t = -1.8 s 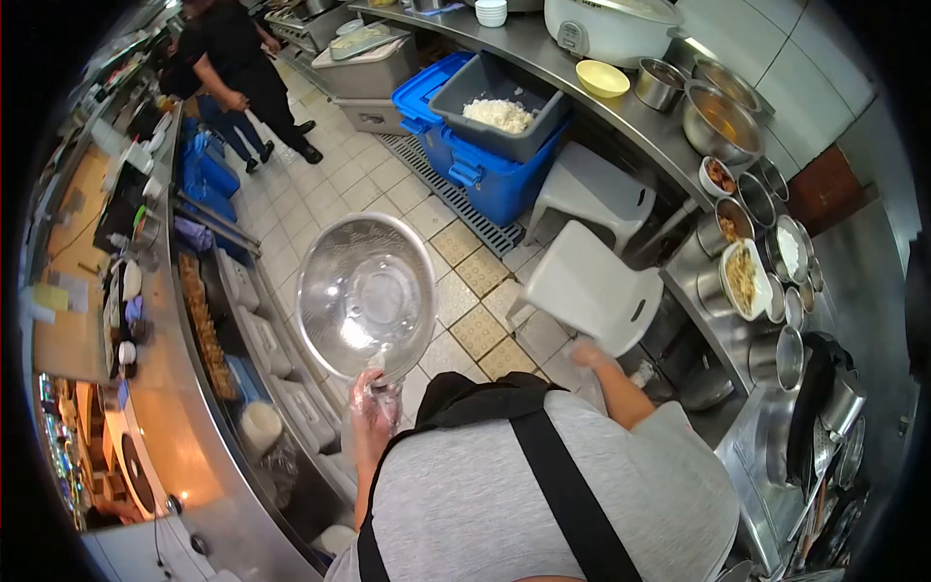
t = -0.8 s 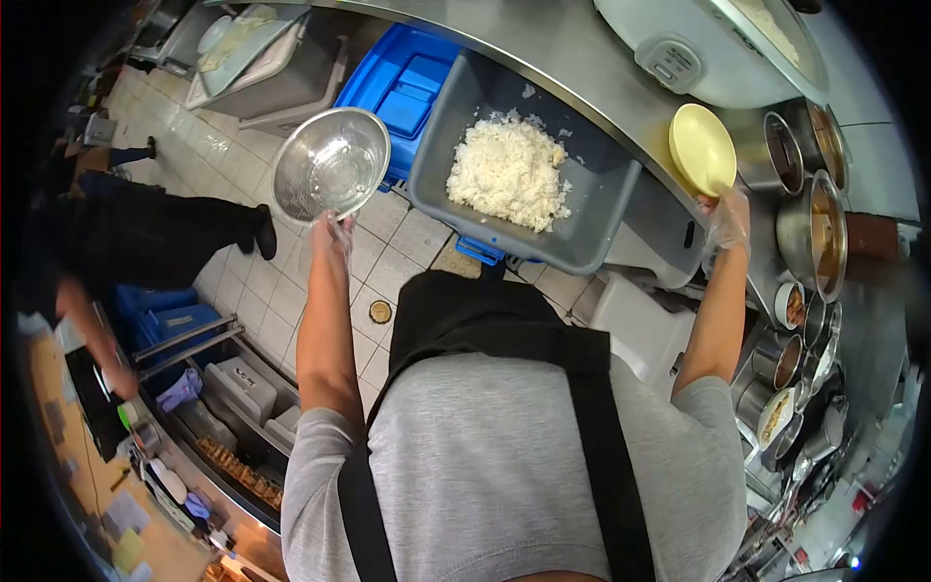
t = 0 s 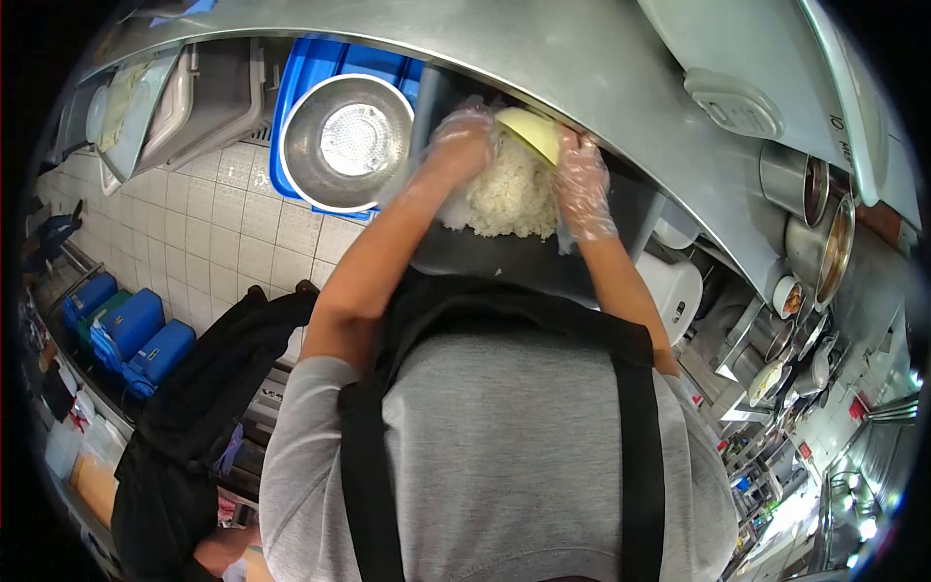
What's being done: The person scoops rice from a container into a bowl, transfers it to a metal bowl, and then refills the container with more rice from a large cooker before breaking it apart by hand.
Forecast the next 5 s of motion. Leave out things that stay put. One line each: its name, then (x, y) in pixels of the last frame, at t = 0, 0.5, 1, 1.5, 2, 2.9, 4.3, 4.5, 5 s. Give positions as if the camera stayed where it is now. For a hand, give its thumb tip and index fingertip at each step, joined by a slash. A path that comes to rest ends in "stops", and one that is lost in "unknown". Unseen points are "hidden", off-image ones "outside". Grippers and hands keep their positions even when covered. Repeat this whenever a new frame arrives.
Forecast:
yellow plastic bowl: (529, 134) (525, 141) (523, 205) (565, 213) (564, 260) (427, 181) (558, 205) (556, 199) (534, 209)
left hand: (486, 138)/(484, 133) (476, 153)/(473, 143) (495, 177)/(513, 181) (543, 217)/(542, 169) (410, 326)/(377, 257) (290, 166)/(299, 154) (483, 204)/(477, 200) (481, 208)/(472, 192) (483, 187)/(482, 184)
right hand: (563, 153)/(561, 128) (562, 156)/(547, 121) (546, 225)/(551, 185) (575, 245)/(573, 216) (580, 362)/(581, 254) (440, 221)/(448, 151) (558, 231)/(572, 193) (553, 226)/(568, 188) (537, 224)/(550, 186)

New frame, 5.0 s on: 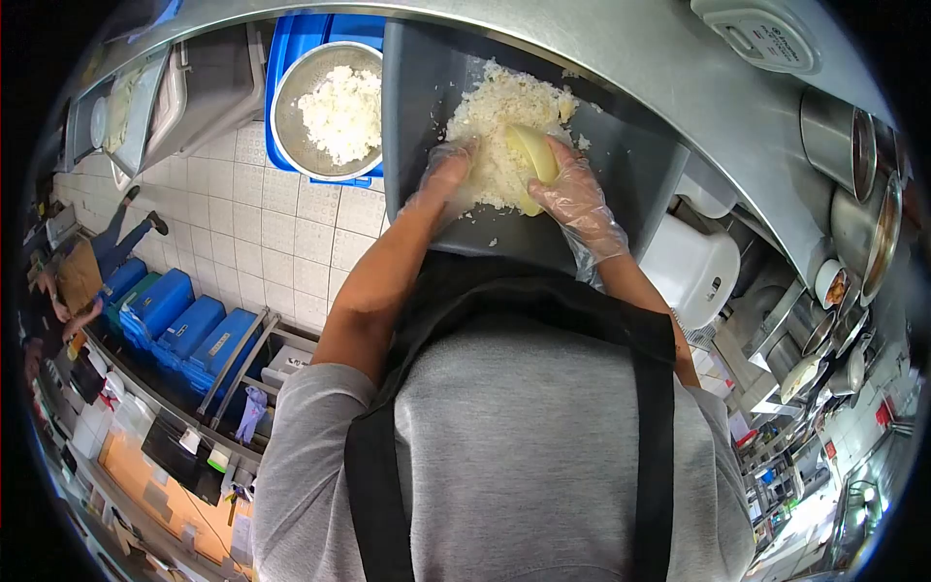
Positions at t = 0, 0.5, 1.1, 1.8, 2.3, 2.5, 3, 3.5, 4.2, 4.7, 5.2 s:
stainless steel bowl: (330, 111) (330, 111) (320, 129) (298, 112) stops
yellow plastic bowl: (529, 164) (479, 166) (188, 122) hidden hidden hidden hidden hidden hidden hidden hidden
left hand: (480, 145)/(483, 142) (477, 148)/(452, 124) (293, 104)/(285, 95) unknown
right hand: (533, 181)/(550, 138) (476, 195)/(510, 126) (261, 218)/(218, 18) unknown

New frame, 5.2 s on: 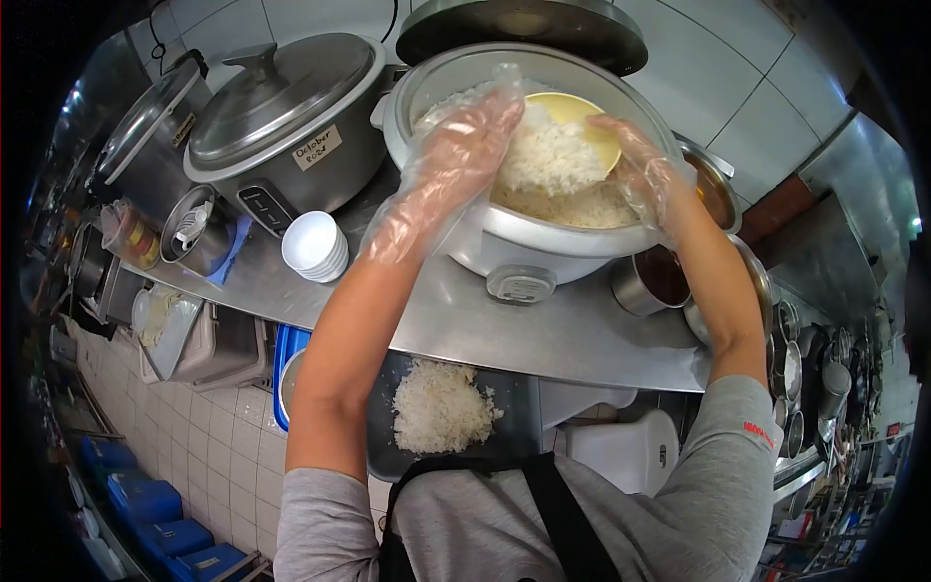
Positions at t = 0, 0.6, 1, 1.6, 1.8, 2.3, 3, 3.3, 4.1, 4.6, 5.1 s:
yellow plastic bowl: (559, 141) (374, 307) (283, 395) (325, 381) (489, 286) (615, 105) (521, 149) (536, 175) (466, 155) (286, 379) (321, 389)
left hand: (517, 120)/(506, 99) (283, 364)/(252, 343) (274, 404)/(289, 392) (323, 408)/(301, 396) (319, 408)/(298, 399) (343, 237)/(329, 201) (443, 142)/(428, 105) (445, 142)/(428, 105) (342, 271)/(293, 218) (281, 405)/(298, 393) (313, 406)/(299, 394)
right hand: (588, 115)/(580, 124) (400, 303)/(408, 284) (299, 405)/(279, 372) (334, 377)/(335, 343) (520, 326)/(528, 277) (632, 107)/(632, 71) (560, 154)/(537, 116) (589, 174)/(555, 133) (525, 130)/(509, 119) (290, 395)/(281, 363) (330, 390)/(324, 357)

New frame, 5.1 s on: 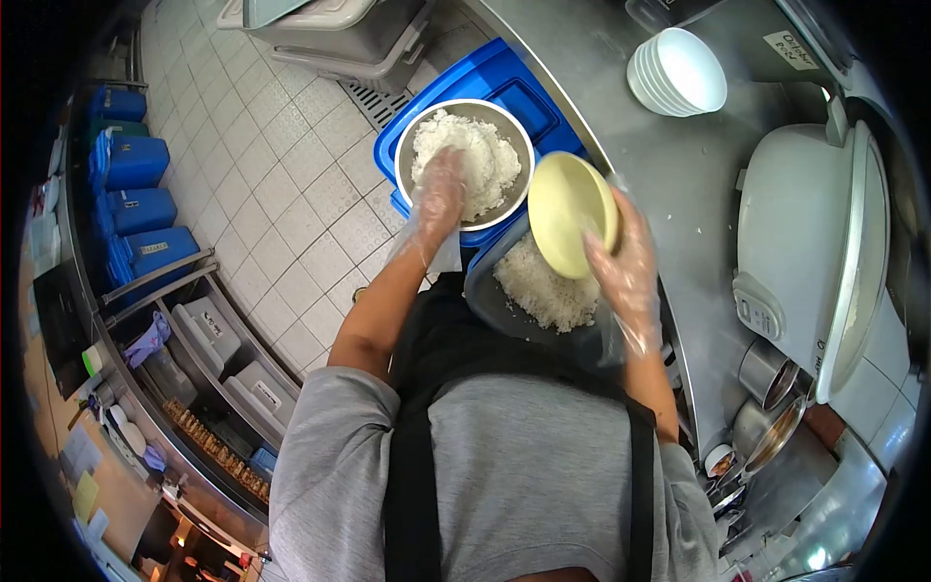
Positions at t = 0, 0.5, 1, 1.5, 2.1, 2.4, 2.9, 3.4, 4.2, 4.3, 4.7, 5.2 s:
yellow plastic bowl: (572, 214) (786, 403) (878, 311) (866, 332) (880, 195) (880, 220) (872, 302) (877, 220) (864, 268) (867, 276) (867, 333) (857, 330)
left hand: (463, 177)/(455, 151) (492, 168)/(510, 138) (814, 197)/(824, 165) (882, 264)/(902, 243) unknown
right hand: (588, 230)/(613, 189) (790, 449)/(813, 405) (872, 336)/(887, 317) (855, 355)/(873, 332) (886, 228)/(891, 200) (887, 244)/(889, 209) (871, 322)/(882, 301) (880, 256)/(886, 221) (872, 279)/(874, 253) (876, 289)/(879, 264) (863, 363)/(878, 333) (875, 358)/(864, 336)

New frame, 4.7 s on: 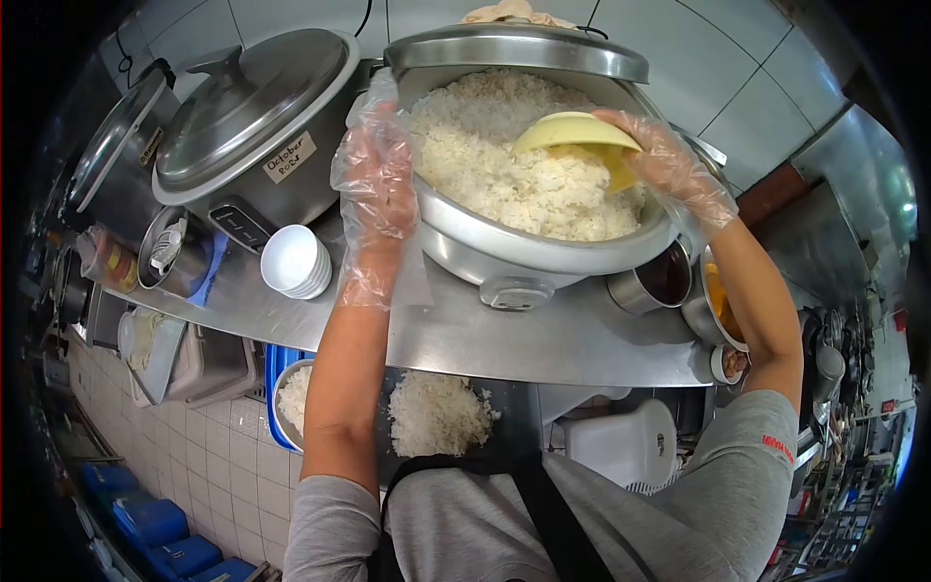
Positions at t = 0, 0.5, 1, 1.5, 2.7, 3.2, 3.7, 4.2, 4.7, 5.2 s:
yellow plastic bowl: (582, 147) (551, 177) (530, 141) hidden (288, 394) (295, 397) (337, 417) (353, 414) (371, 411) (378, 410)
left hand: (407, 145)/(391, 110) (498, 182)/(467, 119) (523, 136)/(482, 82) (415, 359)/(323, 275) (297, 388)/(286, 380) (313, 418)/(293, 404) (339, 403)/(331, 382) (308, 395)/(303, 383) (216, 435)/(232, 411) (246, 512)/(225, 469)
right hand: (624, 162)/(592, 122) (587, 151)/(585, 153) (558, 104)/(529, 114) (578, 194)/(551, 182) (301, 407)/(282, 380) (302, 404)/(290, 374) (346, 423)/(341, 387) (365, 419)/(359, 383) (383, 413)/(383, 378) (389, 411)/(388, 378)

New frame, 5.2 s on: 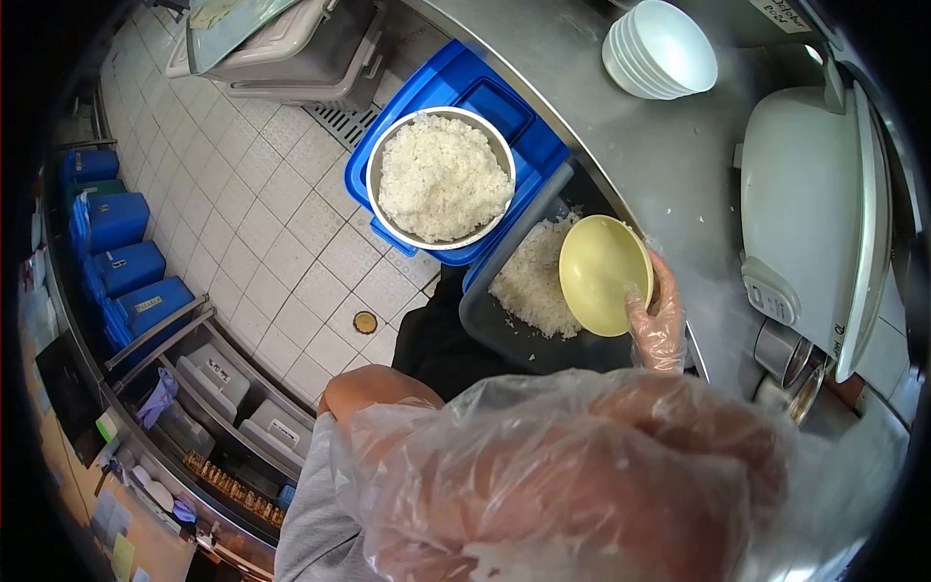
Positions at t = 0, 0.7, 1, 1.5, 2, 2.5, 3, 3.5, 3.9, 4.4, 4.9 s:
yellow plastic bowl: (605, 275) (829, 409) (895, 314) (879, 167) (876, 310) (875, 243) (877, 259) (865, 332) (887, 250) (879, 354) (883, 280)
left hand: (622, 521)/(675, 421) (483, 137)/(473, 101) (877, 236)/(887, 162) unknown
right hand: (629, 293)/(648, 256) (825, 461)/(843, 434) (880, 340)/(904, 332) unknown

